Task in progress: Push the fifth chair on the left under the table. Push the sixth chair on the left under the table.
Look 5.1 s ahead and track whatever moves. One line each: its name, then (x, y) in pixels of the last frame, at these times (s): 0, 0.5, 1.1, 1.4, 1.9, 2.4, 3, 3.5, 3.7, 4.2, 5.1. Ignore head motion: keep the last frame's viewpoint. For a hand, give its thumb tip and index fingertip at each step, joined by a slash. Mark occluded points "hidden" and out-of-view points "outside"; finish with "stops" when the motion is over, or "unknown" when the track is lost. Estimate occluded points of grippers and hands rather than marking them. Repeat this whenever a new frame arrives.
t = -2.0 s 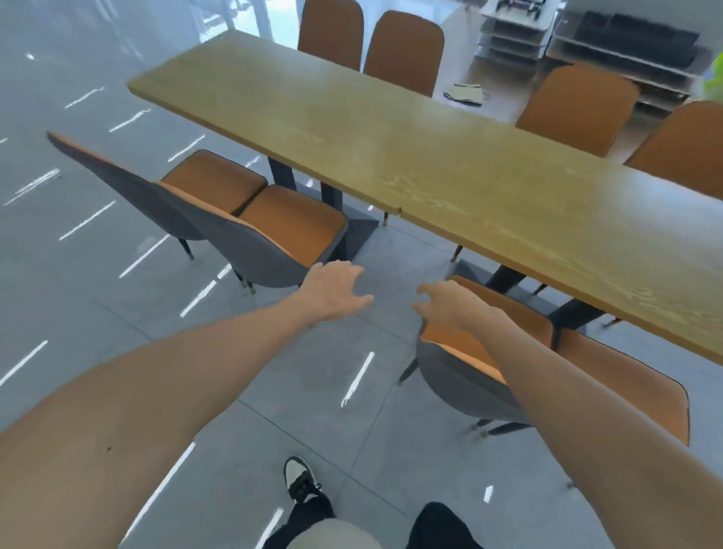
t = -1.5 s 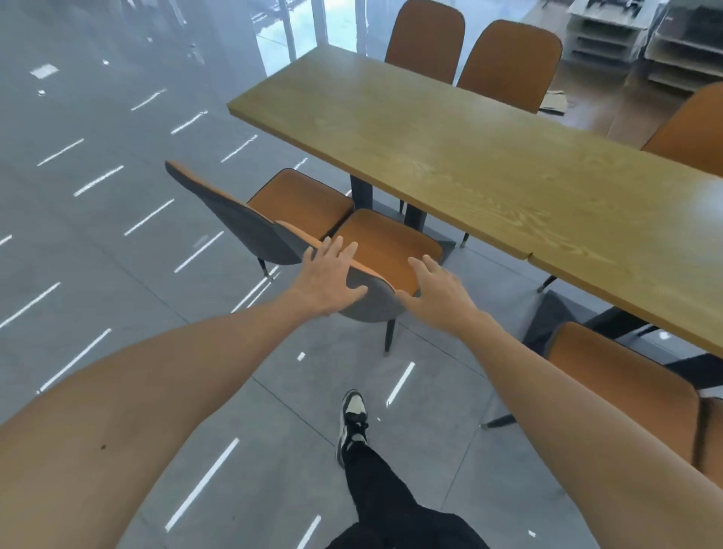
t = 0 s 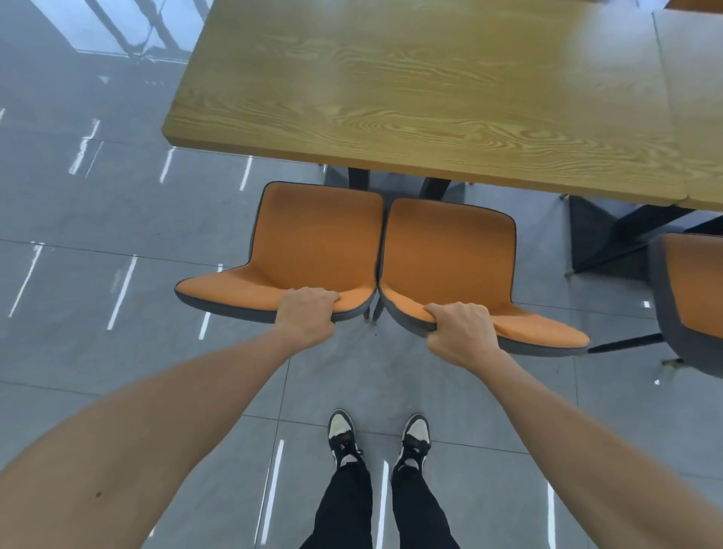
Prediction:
orange chair with grey back: (305, 255) (304, 255) (301, 247) (314, 272) stops
orange chair with grey back: (458, 272) (457, 275) (450, 263) (472, 375) stops
orange chair with grey back: outside outside outside outside outside outside outside outside outside outside (486, 2)
left hand: (325, 315)/(337, 297) (319, 321)/(334, 307) (332, 314)/(330, 293) (241, 242)/(237, 216) (57, 123)/(47, 84) (61, 0)/outside outside outside outside outside outside
right hand: (438, 329)/(431, 322) (441, 333)/(435, 326) (389, 313)/(408, 304) (287, 236)/(305, 212) (87, 118)/(116, 95) (92, 8)/outside outside outside outside outside outside

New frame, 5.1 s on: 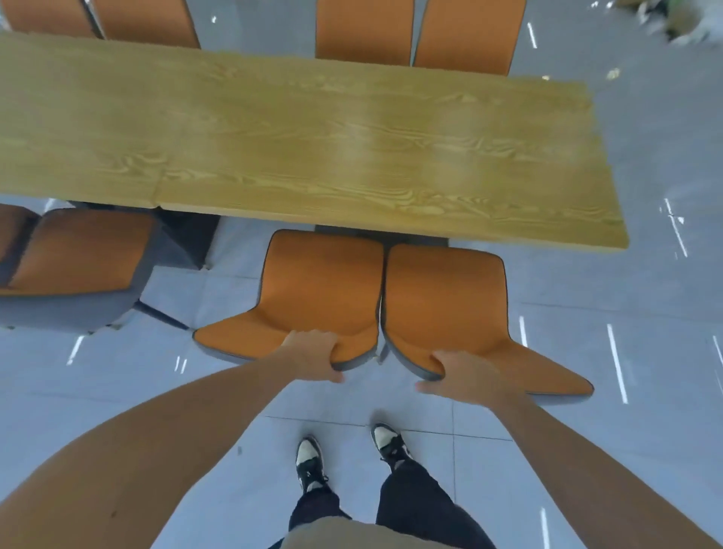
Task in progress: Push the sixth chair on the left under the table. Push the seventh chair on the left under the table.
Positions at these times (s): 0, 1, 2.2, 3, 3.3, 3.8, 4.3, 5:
orange chair with grey back: (311, 297) (309, 304) (326, 290) stops
orange chair with grey back: (458, 317) (445, 315) (270, 286) hidden hidden hidden hidden hidden
orange chair with grey back: (14, 238) (14, 238) (14, 238) (14, 238) (14, 238) outside outside outside
orange chair with grey back: (81, 266) (81, 266) (81, 266) (81, 266) (81, 266) (42, 264) (36, 267) (19, 273)
left hand: (343, 376)/(332, 352) (323, 368)/(335, 357) outside outside outside outside outside outside
right hand: (417, 385)/(434, 370) (442, 397)/(441, 389) (62, 272)/(91, 237) outside outside outside outside outside

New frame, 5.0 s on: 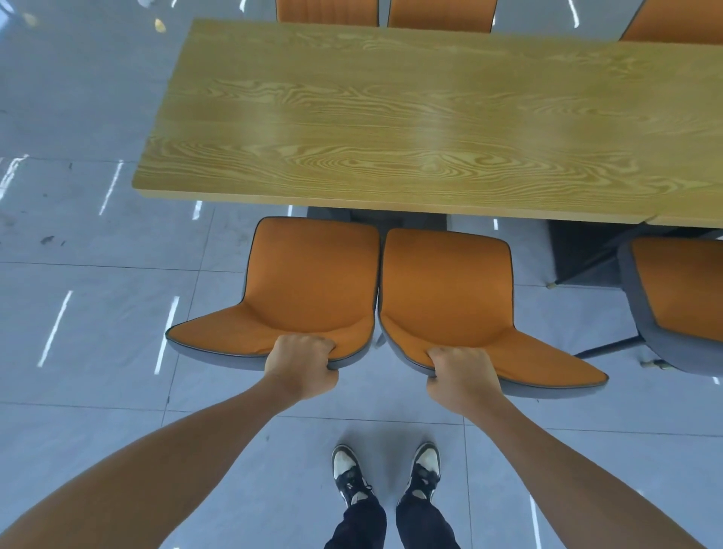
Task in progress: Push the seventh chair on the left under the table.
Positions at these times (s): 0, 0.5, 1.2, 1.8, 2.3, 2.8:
left hand: (315, 374)/(312, 372) (322, 378)/(320, 375) (320, 379)/(320, 374) (320, 374)/(320, 373) (324, 372)/(325, 368) (339, 371)/(331, 366)
right hand: (450, 386)/(449, 377) (454, 385)/(452, 377) (454, 385)/(451, 375) (458, 390)/(458, 384) (452, 389)/(455, 384) (433, 379)/(449, 381)

